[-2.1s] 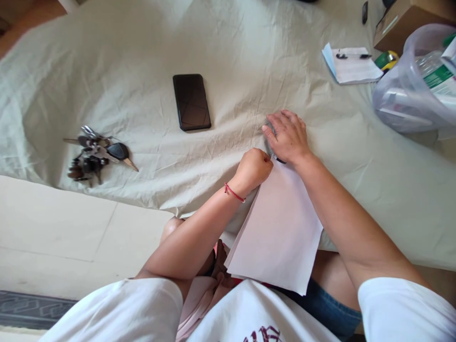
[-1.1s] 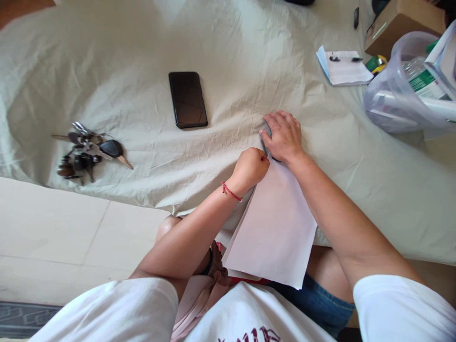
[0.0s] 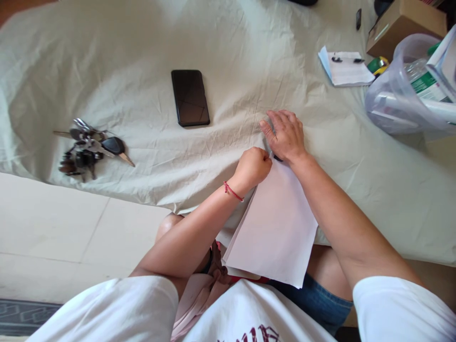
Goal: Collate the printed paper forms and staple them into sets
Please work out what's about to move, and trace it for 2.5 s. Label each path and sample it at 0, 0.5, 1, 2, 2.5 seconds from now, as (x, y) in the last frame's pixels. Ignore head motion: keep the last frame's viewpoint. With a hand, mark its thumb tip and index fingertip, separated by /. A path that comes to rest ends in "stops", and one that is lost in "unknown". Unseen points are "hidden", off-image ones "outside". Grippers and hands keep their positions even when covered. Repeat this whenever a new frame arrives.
black stapler: (274, 143) (276, 142) (291, 125) hidden hidden
stack of printed paper forms: (272, 226) (276, 226) (281, 206) (298, 161) (292, 161)
left hand: (264, 162)/(267, 169) (264, 163)/(268, 170) (274, 152)/(273, 159) (275, 129)/(276, 138) (277, 143)/(272, 150)
right hand: (261, 120)/(264, 113) (266, 125)/(268, 110) (361, 69)/(339, 68) (321, 155)/(328, 153) (325, 158)/(331, 152)

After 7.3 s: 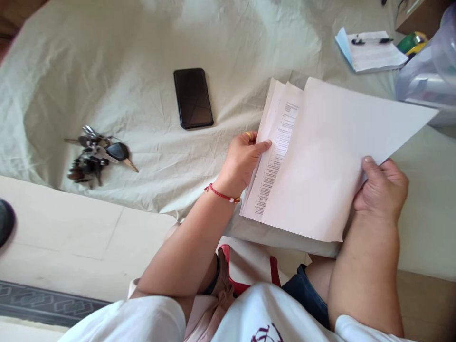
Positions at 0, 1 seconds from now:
stack of printed paper forms: (285, 157) (298, 166)
paper forms with blank white cover sheet: (335, 157) (329, 166)
left hand: (276, 140)/(264, 141) (266, 149)/(259, 126)
right hand: (361, 159)/(368, 154) (347, 165)/(358, 156)

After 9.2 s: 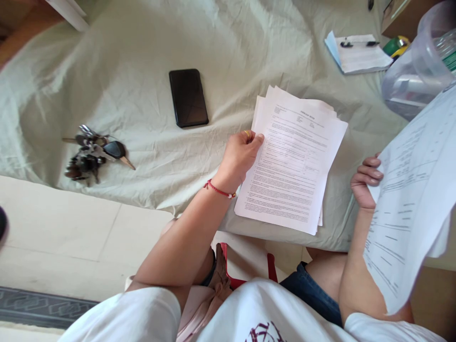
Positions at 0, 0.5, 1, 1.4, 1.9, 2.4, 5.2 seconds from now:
paper forms with blank white cover sheet: hidden hidden (414, 201) (416, 206) (418, 221) (416, 226) hidden

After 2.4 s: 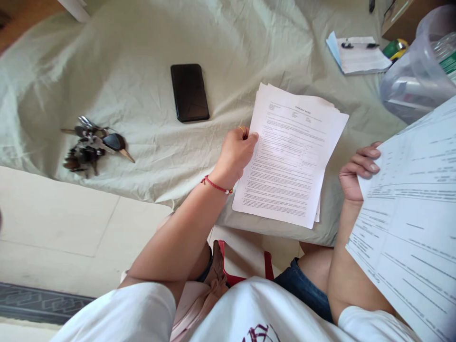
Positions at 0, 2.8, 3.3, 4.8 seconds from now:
stack of printed paper forms: (289, 156) (287, 152) (272, 148) hidden
paper forms with blank white cover sheet: (410, 223) hidden (316, 165) (404, 222)
left hand: (255, 135)/(253, 142) (263, 136)/(261, 137) (261, 133)/(258, 140) unknown

